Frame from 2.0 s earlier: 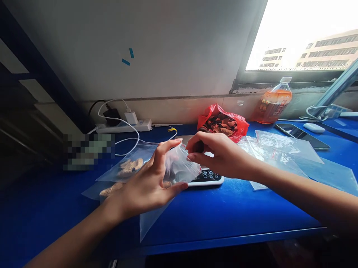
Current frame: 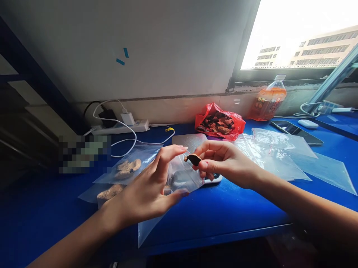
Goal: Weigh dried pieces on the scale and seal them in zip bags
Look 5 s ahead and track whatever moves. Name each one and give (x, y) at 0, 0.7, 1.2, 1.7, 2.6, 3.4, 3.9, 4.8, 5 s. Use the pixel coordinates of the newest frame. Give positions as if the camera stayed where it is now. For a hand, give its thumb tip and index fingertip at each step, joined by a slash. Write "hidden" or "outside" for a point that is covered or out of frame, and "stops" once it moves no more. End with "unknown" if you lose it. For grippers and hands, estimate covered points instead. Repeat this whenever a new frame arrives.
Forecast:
clear zip bag with several dried pieces: (171, 186) (176, 185) (175, 192) (175, 193) (174, 194) (179, 198) (175, 190) (213, 185) (213, 196)
left hand: (184, 190)/(188, 150) (185, 190)/(194, 158) (185, 192)/(191, 157) (185, 192)/(193, 159) (183, 174)/(181, 178) (189, 182)/(194, 181) (182, 181)/(186, 153) (203, 178)/(204, 169) (197, 182)/(197, 180)
right hand: (196, 167)/(194, 164) (192, 162)/(200, 172) unknown

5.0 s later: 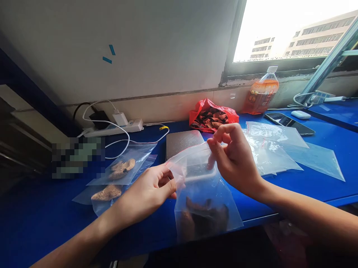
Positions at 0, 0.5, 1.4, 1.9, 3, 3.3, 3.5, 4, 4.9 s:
clear zip bag with several dried pieces: (204, 192) (206, 171) (175, 176) (177, 169) (200, 224) (197, 229) (193, 223) (155, 168) (114, 139)
left hand: (188, 179)/(190, 177) (188, 191)/(180, 201) (164, 149)/(156, 150) (149, 148)/(152, 153) (175, 180)/(176, 192) (170, 188)/(176, 201) (164, 185)/(169, 200) (112, 150)/(120, 158) (88, 108)/(80, 101)
right hand: (209, 137)/(217, 140) (225, 123)/(234, 123) (194, 154)/(196, 146) (200, 154)/(204, 161) (186, 180)/(196, 185) (199, 185)/(208, 195) (211, 174)/(221, 186) (262, 123)/(264, 134) (259, 108)/(261, 116)

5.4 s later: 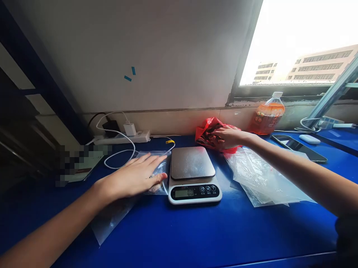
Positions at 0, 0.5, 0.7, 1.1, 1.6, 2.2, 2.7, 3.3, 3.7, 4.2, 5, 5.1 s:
dark curled dried piece: hidden hidden (212, 134) (199, 151) (191, 166) stops
flat brown dried piece: hidden hidden hidden hidden hidden hidden hidden (210, 136) (195, 144) (187, 149) stops
left hand: (166, 175)/(165, 158) (160, 178)/(159, 162) stops

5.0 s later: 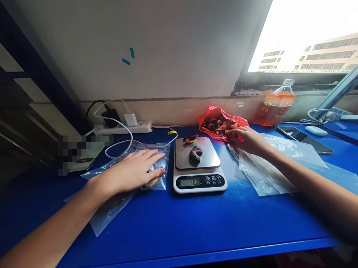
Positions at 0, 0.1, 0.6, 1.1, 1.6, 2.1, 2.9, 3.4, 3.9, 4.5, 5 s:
clear zip bag with red seal line: hidden hidden (274, 161) (277, 161) (278, 161) (273, 150) (219, 228) (222, 233) (222, 233) (219, 239) (218, 240)
empty clear zip bag: (294, 151) (294, 151) (294, 151) (297, 150) (309, 151) stops
left hand: (164, 168)/(163, 153) (164, 168)/(163, 153) (164, 168)/(164, 153) (163, 168)/(163, 153) (164, 169)/(163, 153) (162, 170)/(163, 151) (186, 180)/(193, 174) (190, 187)/(197, 177) (189, 188)/(198, 179) (190, 193)/(204, 185) (193, 217)/(209, 223)
right hand: (229, 137)/(228, 138) (230, 137)/(230, 138) (252, 147)/(245, 145) (252, 144)/(248, 144) (260, 142)/(256, 141) (268, 122)/(266, 122) (205, 190)/(201, 181) (206, 191)/(202, 183) (206, 192)/(203, 184) (205, 188)/(206, 192) (209, 206)/(210, 210)

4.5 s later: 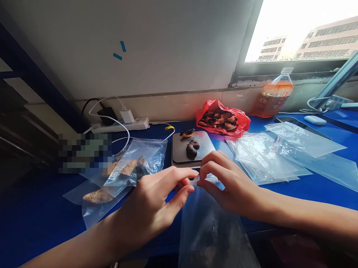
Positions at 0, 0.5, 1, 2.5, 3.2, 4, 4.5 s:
dark curled dried piece: (192, 150) (192, 150) (192, 150) (192, 150) (191, 150) (181, 188) (193, 261)
clear zip bag with red seal line: (214, 227) (213, 228) (214, 232) (181, 223) (190, 227) (192, 217) (208, 223)
left hand: (186, 186)/(198, 177) (188, 208)/(203, 213) (188, 199)/(189, 213) (157, 179)/(155, 187) (165, 188)/(166, 197) (168, 180)/(173, 186) (168, 189)/(167, 196)
right hand: (202, 180)/(202, 184) (205, 197)/(206, 201) (199, 202)/(203, 204) (209, 184)/(209, 187) (195, 156)/(189, 156) (203, 153)/(198, 145) (188, 135)/(186, 133)

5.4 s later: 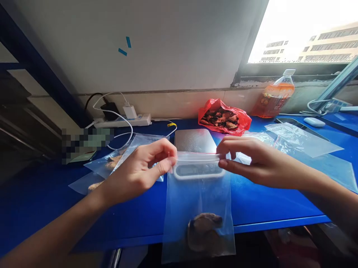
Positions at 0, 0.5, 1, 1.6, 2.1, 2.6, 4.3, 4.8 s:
dark curled dried piece: (201, 234) (206, 228) (219, 224) (224, 237) (201, 230) (147, 144) (159, 137) (159, 137)
flat brown dried piece: (209, 222) (213, 217) (223, 211) (230, 229) (206, 216) (152, 143) hidden hidden
clear zip bag with red seal line: (199, 206) (203, 203) (215, 216) (215, 218) (197, 207) (134, 133) (144, 138) (144, 138)
left hand: (174, 160)/(174, 167) (175, 159)/(179, 151) (178, 171)/(186, 172) (172, 180)/(175, 192) (155, 174)/(140, 192) (99, 105)/(99, 100) (149, 162)/(151, 136) (142, 171)/(136, 149)
right hand: (218, 164)/(219, 169) (222, 155)/(222, 148) (189, 179)/(193, 175) (188, 183)/(196, 188) (226, 160)/(230, 170) (232, 115)/(237, 120) unknown

